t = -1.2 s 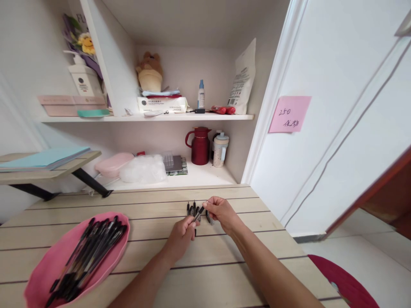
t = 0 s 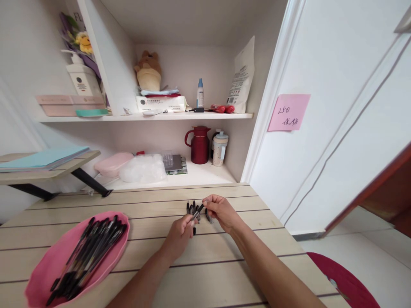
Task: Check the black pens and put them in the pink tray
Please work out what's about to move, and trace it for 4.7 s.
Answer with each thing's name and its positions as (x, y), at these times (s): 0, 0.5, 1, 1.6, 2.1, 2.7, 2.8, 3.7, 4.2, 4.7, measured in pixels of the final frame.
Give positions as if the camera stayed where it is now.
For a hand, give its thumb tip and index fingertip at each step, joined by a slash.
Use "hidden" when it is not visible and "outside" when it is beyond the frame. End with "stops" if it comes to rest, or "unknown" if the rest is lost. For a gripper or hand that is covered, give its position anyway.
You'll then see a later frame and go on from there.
black pen: (195, 215) (195, 214) (191, 213) (194, 214) (195, 214) (194, 214) (194, 214) (109, 217) (77, 246) hidden
pen cap: (208, 216) (208, 216) (208, 215) (215, 192) (205, 201) (202, 204) (202, 203) (119, 203) (86, 229) hidden
left hand: (195, 222)/(199, 226) (193, 222)/(197, 226) (191, 220)/(196, 221) (192, 222)/(196, 226) (193, 222)/(196, 227) (192, 223)/(196, 227) (192, 223)/(196, 227) (109, 222)/(112, 218) (80, 251)/(86, 244) (87, 250)/(92, 248)
right hand: (204, 203)/(205, 204) (204, 203)/(205, 204) (207, 206)/(208, 204) (215, 191)/(214, 189) (203, 201)/(204, 199) (198, 205)/(199, 204) (198, 206)/(198, 204) (198, 217)/(201, 222) (190, 230)/(198, 234) (195, 226)/(199, 232)

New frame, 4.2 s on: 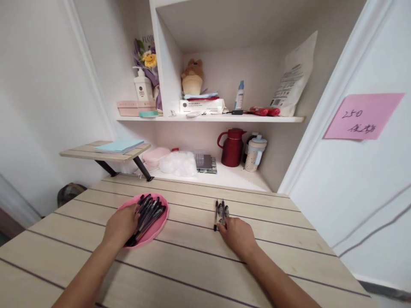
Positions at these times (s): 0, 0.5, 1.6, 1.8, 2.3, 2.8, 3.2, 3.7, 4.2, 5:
black pen: (223, 212) (224, 210) (210, 210) (214, 213) (221, 218) stops
left hand: (139, 213)/(141, 210) (142, 215)/(144, 215) (211, 217)/(213, 226) (215, 221)/(215, 229) (220, 228)/(221, 237) stops
right hand: (220, 223)/(227, 229) (226, 221)/(229, 228) (230, 211)/(232, 216) (229, 217)/(233, 222) (235, 206)/(237, 209) (233, 201)/(234, 201) (229, 205)/(231, 207) (227, 204)/(231, 211) (227, 204)/(226, 205) (224, 206)/(229, 211)

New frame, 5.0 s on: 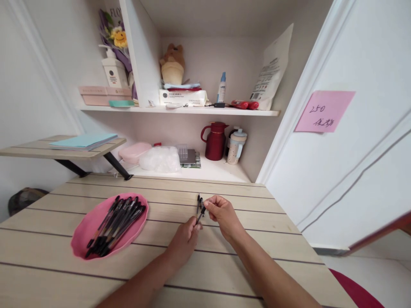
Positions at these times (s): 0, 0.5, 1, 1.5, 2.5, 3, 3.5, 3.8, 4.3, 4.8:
pen cap: hidden hidden hidden hidden hidden hidden (212, 205) (222, 195) (217, 192) (212, 197)
right hand: (205, 202)/(210, 206) (207, 202)/(210, 205) (207, 203)/(209, 204) (208, 203)/(209, 203) (209, 203)/(210, 205) (212, 200)/(210, 199) (216, 212)/(214, 210) (220, 202)/(220, 200) (215, 196)/(215, 190) (210, 200)/(209, 198)

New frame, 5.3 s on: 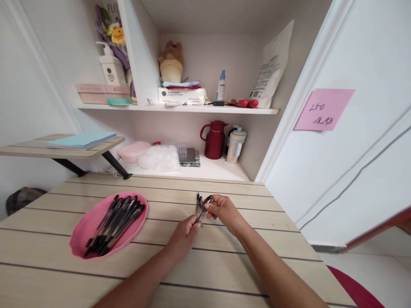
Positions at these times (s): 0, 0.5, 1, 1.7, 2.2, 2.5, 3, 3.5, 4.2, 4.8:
black pen: (201, 215) (200, 215) (157, 191) (108, 213) hidden hidden hidden hidden hidden hidden
black pen: (197, 206) (197, 206) (197, 206) (197, 206) (197, 206) (198, 204) (189, 203) (199, 212) (202, 215) (201, 214)
pen cap: (207, 201) (207, 201) (170, 185) (115, 201) hidden hidden hidden hidden hidden hidden
left hand: (202, 224)/(202, 232) (201, 224)/(200, 230) (152, 197)/(154, 197) (110, 216)/(108, 220) (186, 211)/(188, 212) (198, 209)/(196, 201) (191, 206)/(193, 204) (198, 219)/(201, 216) stops
right hand: (204, 205)/(208, 208) (204, 206)/(206, 207) (216, 209)/(217, 214) (216, 209)/(215, 213) (214, 209)/(211, 211) (207, 214)/(203, 215) (211, 208)/(210, 209) (216, 196)/(216, 194) (215, 206)/(211, 195) (210, 201)/(212, 206)

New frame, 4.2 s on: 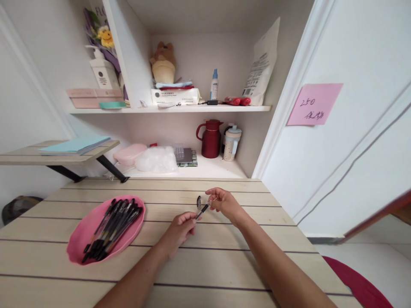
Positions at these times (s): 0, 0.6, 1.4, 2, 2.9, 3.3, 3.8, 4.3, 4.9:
black pen: (198, 215) (198, 214) (196, 216) (196, 216) (195, 214) (195, 214) (185, 206) (192, 206) (192, 206)
pen cap: (198, 202) (198, 202) (198, 202) (198, 202) (198, 202) (198, 202) (199, 198) (209, 182) (200, 193)
left hand: (198, 222)/(201, 217) (197, 220)/(200, 216) (198, 222)/(198, 217) (197, 224)/(196, 217) (196, 224)/(194, 217) (195, 224)/(194, 216) (185, 210)/(189, 208) (190, 212)/(194, 210) (190, 213)/(194, 210)
right hand: (212, 205)/(207, 195) (206, 200)/(209, 205) (205, 202)/(208, 204) (204, 204)/(207, 204) (204, 202)/(205, 202) (204, 201)/(204, 202) (195, 203)/(199, 198) (206, 184)/(208, 180) (197, 193)/(198, 190)

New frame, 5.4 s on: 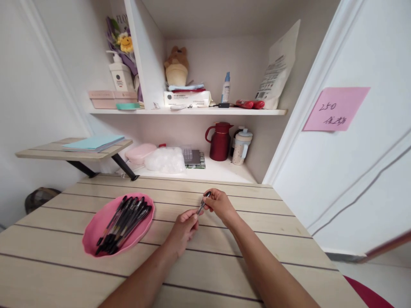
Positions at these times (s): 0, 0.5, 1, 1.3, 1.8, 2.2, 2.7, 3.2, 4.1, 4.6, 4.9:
black pen: (200, 210) (201, 210) (172, 201) (131, 214) (125, 214) hidden hidden hidden hidden hidden hidden
pen cap: (206, 198) (206, 199) (180, 190) (140, 199) hidden hidden hidden hidden hidden hidden hidden
left hand: (200, 216)/(202, 213) (200, 216)/(203, 216) (169, 209)/(173, 209) (129, 216)/(133, 214) (124, 220)/(126, 220) (134, 217)/(122, 204) (135, 221)/(121, 207) (139, 214)/(131, 203) (166, 198)/(164, 178) (164, 196)/(159, 172) (168, 200)/(171, 179)
right hand: (203, 199)/(204, 197) (205, 196)/(206, 199) (206, 204)/(209, 211) (206, 206)/(208, 211) (206, 207)/(207, 211) (206, 207)/(207, 211) (206, 208)/(207, 211) (205, 208)/(206, 212) (238, 197)/(247, 177) (249, 193)/(264, 173) (240, 195)/(251, 175)

